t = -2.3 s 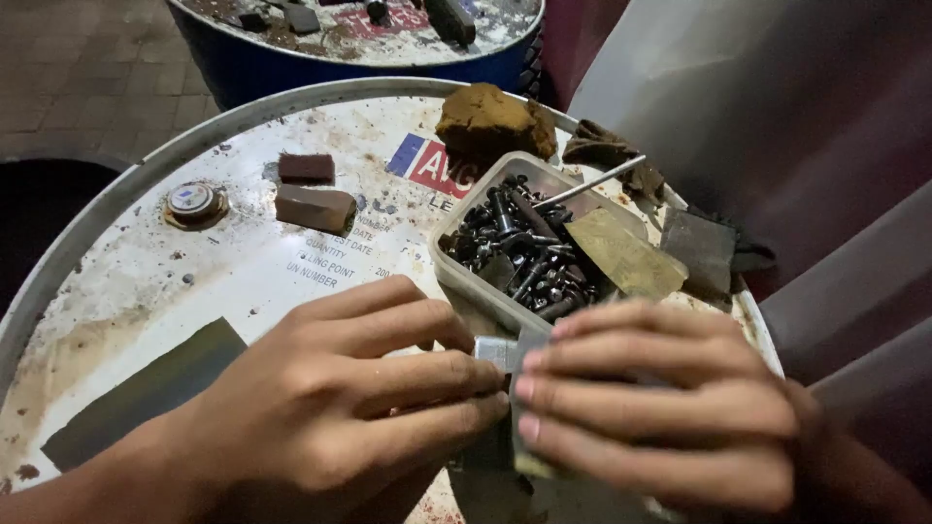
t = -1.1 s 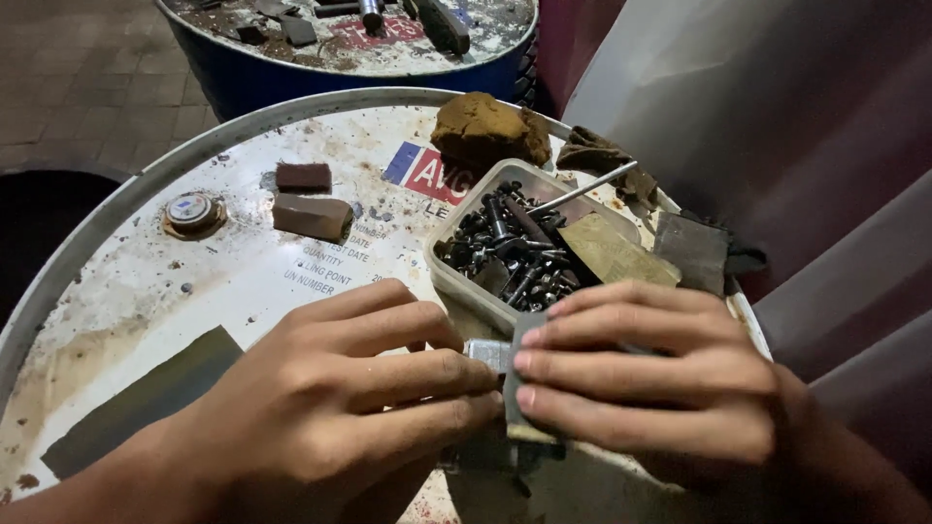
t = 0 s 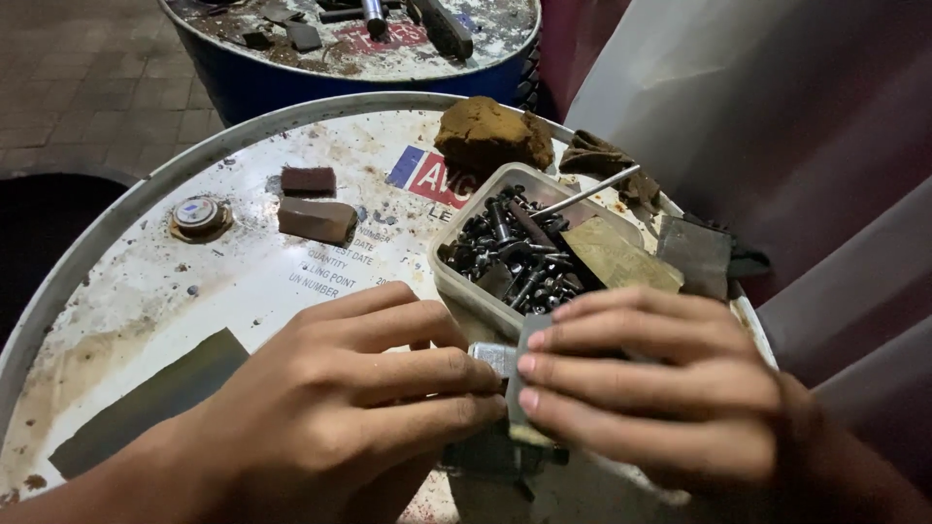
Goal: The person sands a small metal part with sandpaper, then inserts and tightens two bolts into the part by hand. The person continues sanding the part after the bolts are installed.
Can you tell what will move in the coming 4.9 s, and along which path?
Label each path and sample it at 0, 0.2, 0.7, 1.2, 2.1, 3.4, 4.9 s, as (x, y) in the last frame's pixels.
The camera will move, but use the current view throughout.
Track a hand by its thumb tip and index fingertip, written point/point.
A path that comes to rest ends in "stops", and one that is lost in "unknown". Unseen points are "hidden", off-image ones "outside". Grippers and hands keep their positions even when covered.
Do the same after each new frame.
folded grey sandpaper with yellow backing: (532, 378) (532, 392) (533, 402) (531, 434) (545, 314) (513, 367) (515, 377)
left hand: (474, 428)/(499, 408) (470, 430)/(495, 404) (471, 429)/(492, 409) (476, 435)/(491, 410) (510, 397)/(503, 379) (440, 396)/(465, 387) (454, 421)/(484, 412)
right hand: (561, 437)/(524, 405) (541, 445)/(516, 414) (551, 467)/(515, 430) (545, 495)/(517, 462) (601, 362)/(540, 318) (525, 415)/(495, 387) (540, 425)/(508, 406)

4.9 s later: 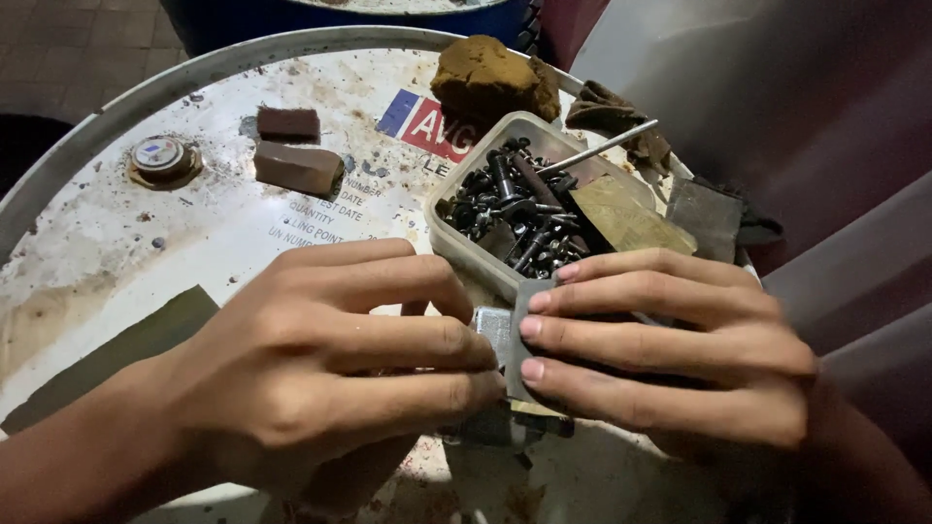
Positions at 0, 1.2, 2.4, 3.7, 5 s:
folded grey sandpaper with yellow backing: (530, 349) (530, 387) (531, 419) (535, 420) (560, 313)
left hand: (467, 402)/(496, 388) (466, 424)/(483, 402) (464, 414)/(479, 406) (471, 442)/(489, 404) (519, 428)/(495, 406)
right hand: (561, 404)/(520, 381) (564, 445)/(511, 417) (579, 487)/(524, 458) (560, 487)/(523, 454) (640, 373)/(539, 333)

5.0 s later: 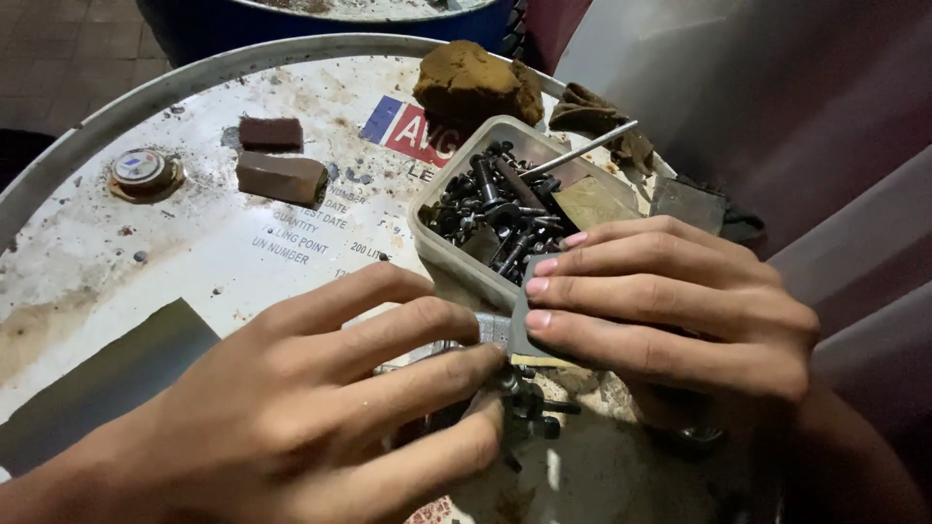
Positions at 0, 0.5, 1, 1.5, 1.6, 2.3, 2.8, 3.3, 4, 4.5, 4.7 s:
folded grey sandpaper with yellow backing: (536, 317) (534, 322) (518, 356) (518, 374) (517, 373) (518, 373) (517, 404) (515, 416) (549, 285) (521, 348) (521, 376)
left hand: (495, 433)/(474, 411) (458, 439)/(465, 410) (453, 413)/(467, 395) (453, 432)/(475, 396) (456, 456)/(481, 407) (452, 436)/(473, 400) (461, 419)/(457, 403) (452, 415)/(469, 395) (460, 416)/(464, 405) (463, 416)/(469, 398) (455, 428)/(468, 401)
right hand: (612, 375)/(518, 337) (565, 360)/(528, 348) (536, 406)/(500, 382) (526, 439)/(499, 404) (573, 449)/(497, 399) (529, 435)/(504, 400) (522, 472)/(503, 436) (533, 478)/(518, 450) (620, 325)/(543, 297) (542, 392)/(510, 369) (589, 458)/(501, 400)

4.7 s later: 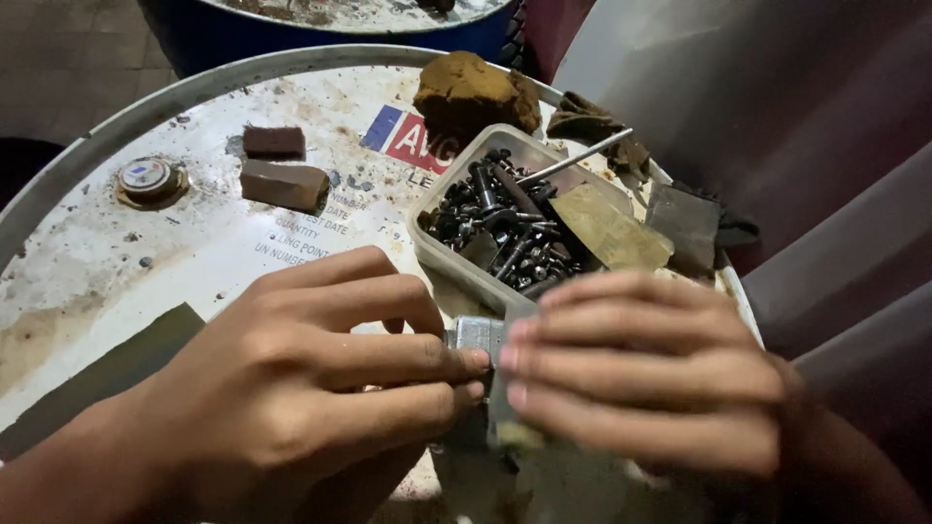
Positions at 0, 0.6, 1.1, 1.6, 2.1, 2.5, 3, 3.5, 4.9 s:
folded grey sandpaper with yellow backing: (514, 377) (515, 370) (516, 383) (515, 382) (515, 378) (514, 391) (508, 392) (513, 385) (510, 402)
left hand: (450, 426)/(464, 402) (459, 421)/(465, 410) (458, 434)/(476, 402) (457, 431)/(470, 406) (463, 433)/(486, 399) (458, 431)/(469, 406) (470, 416)/(471, 394) (465, 419)/(467, 397) (458, 420)/(469, 397)
right hand: (578, 455)/(496, 401) (557, 435)/(502, 394) (533, 438)/(503, 410) (533, 438)/(498, 411) (528, 424)/(509, 406) (547, 448)/(506, 426) (539, 452)/(498, 430) (537, 456)/(502, 416) (546, 460)/(508, 442)

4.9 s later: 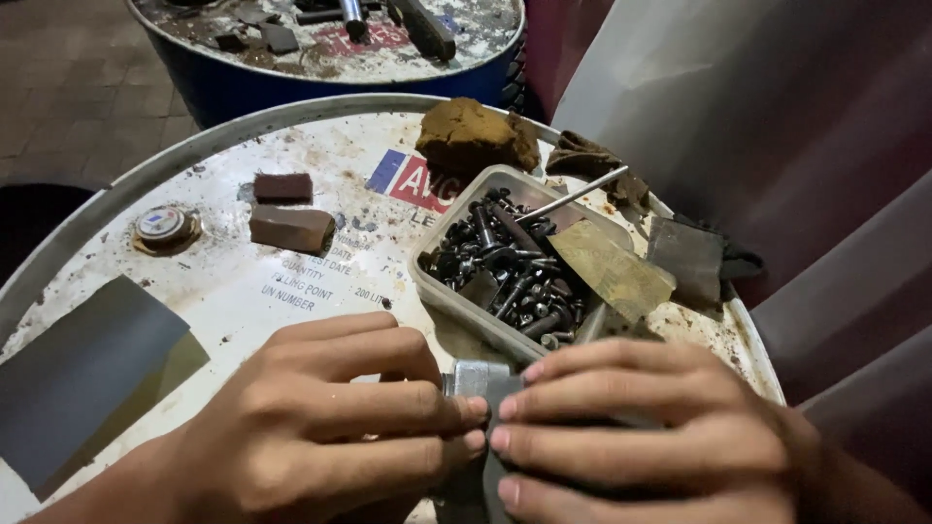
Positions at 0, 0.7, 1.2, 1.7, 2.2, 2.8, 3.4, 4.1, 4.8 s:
folded grey sandpaper with yellow backing: (507, 454) (507, 455) (506, 420) (515, 409) (537, 345) (535, 353) (534, 353) (514, 393) (506, 405)
left hand: (448, 479)/(464, 450) (444, 488)/(460, 457) (459, 466)/(460, 449) (450, 490)/(464, 454) (448, 487)/(491, 448) (494, 491)/(501, 462) (483, 496)/(480, 443) (432, 479)/(472, 438) (442, 480)/(445, 455)
right hand: (544, 518)/(506, 497) outside/(499, 489) (529, 495)/(496, 450) (578, 474)/(515, 439) (632, 407)/(532, 359) (611, 403)/(527, 372) (617, 408)/(523, 373) (559, 457)/(504, 419) (544, 468)/(499, 431)

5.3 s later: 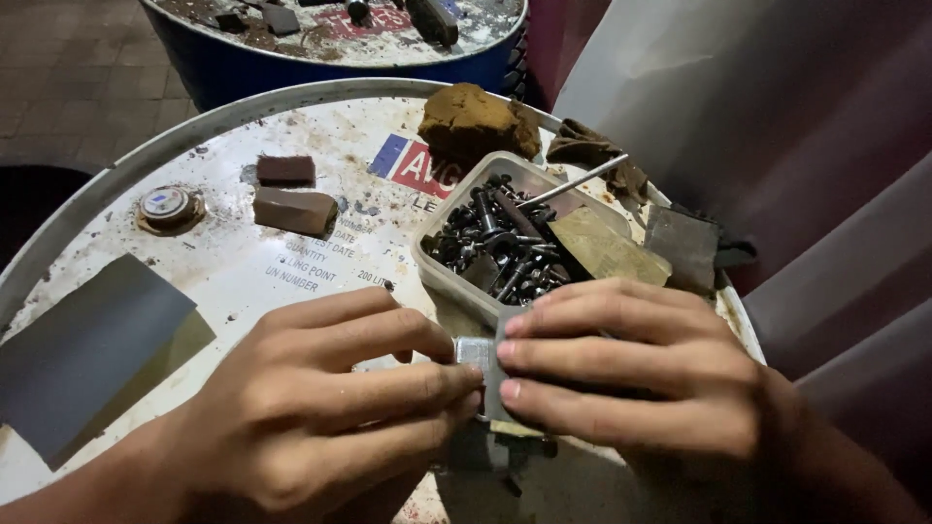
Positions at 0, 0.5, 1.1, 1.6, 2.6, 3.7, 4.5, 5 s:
folded grey sandpaper with yellow backing: (510, 373) (512, 394) (509, 436) (513, 430) (513, 393) (539, 316) (515, 441) (515, 441)
left hand: (449, 438)/(454, 418) (447, 442)/(437, 425) (438, 436)/(470, 417) (424, 446)/(480, 420) (440, 429)/(472, 411) (449, 443)/(487, 396) (460, 417)/(478, 399) (445, 421)/(467, 404)
right hand: (547, 426)/(505, 396) (548, 458)/(506, 422) (531, 502)/(506, 466) (555, 495)/(504, 458) (515, 456)/(500, 420) (605, 374)/(532, 334) (551, 514)/(506, 472) (530, 508)/(516, 469)

